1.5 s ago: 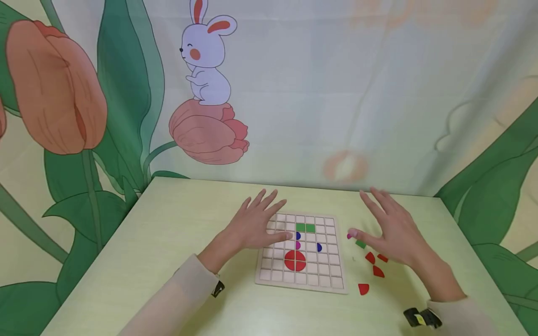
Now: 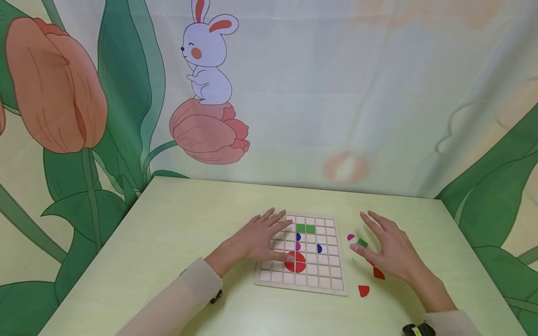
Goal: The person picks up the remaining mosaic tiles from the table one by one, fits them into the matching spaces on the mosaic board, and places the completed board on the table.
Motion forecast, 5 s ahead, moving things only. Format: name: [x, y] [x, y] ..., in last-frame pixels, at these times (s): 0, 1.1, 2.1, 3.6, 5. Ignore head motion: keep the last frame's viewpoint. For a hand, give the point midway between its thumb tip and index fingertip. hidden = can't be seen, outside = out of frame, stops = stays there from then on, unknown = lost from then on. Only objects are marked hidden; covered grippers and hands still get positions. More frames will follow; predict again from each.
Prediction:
green square tile: [362, 244] [362, 243] [362, 243] [362, 246] [323, 225]
right hand: [350, 224] [350, 238] [352, 239] [353, 239] [321, 218]

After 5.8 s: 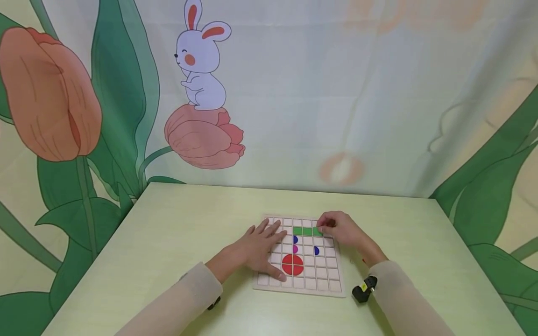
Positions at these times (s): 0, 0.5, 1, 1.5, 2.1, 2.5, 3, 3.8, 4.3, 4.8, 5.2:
right hand: [315, 222] [314, 224] [313, 225] [314, 226] [314, 226] [314, 226] [316, 226] [340, 231] stops

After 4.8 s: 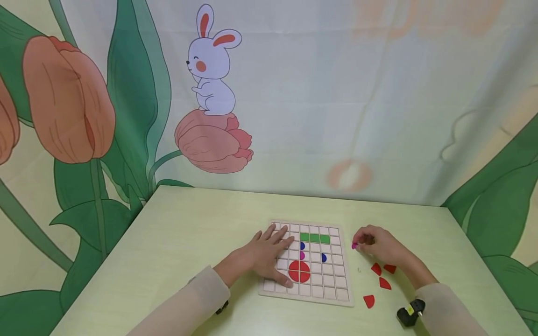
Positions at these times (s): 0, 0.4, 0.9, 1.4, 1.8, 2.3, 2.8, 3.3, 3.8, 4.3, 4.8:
magenta semicircle tile: [355, 245] [355, 246] [354, 246] [353, 245] [354, 242] [347, 240] [342, 239] [335, 240] [331, 241] [326, 243] [324, 247]
right hand: [347, 239] [348, 238] [347, 238] [347, 238] [346, 237] [340, 234] [335, 232] [328, 231] [326, 233] [321, 235] [320, 238]

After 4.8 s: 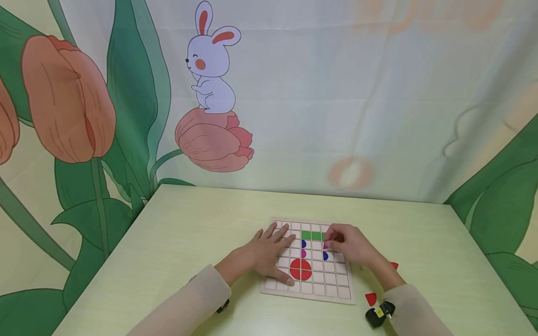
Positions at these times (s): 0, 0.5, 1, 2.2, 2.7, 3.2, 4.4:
right hand: [322, 236] [320, 237] [320, 237] [323, 235] [343, 234] [357, 244] [367, 259]

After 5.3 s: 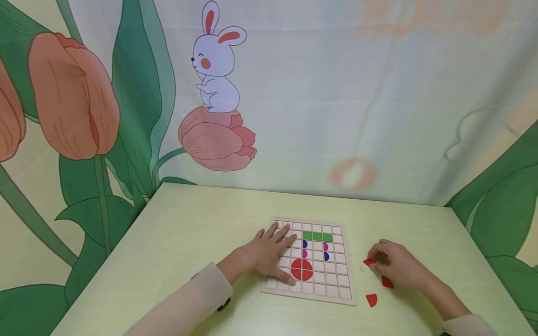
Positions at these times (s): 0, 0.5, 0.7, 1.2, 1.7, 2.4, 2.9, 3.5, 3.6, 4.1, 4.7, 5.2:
red quarter-circle tile: [369, 262] [369, 262] [369, 261] [363, 253] [346, 251] [325, 253] [320, 259] [319, 263] stops
right hand: [361, 257] [360, 256] [360, 256] [355, 247] [342, 244] [322, 244] [317, 248] [316, 252] stops

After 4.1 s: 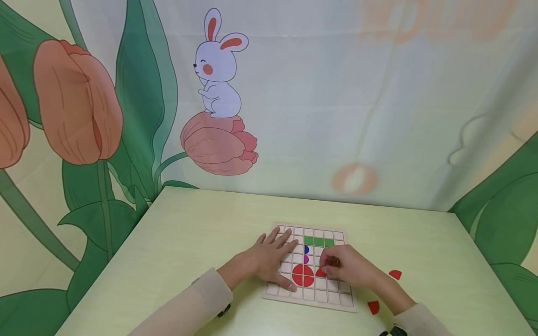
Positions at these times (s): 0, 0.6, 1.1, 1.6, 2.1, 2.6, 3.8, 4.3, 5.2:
right hand: [316, 261] [315, 261] [316, 261] [318, 258] [332, 250] [350, 252] [384, 264] stops

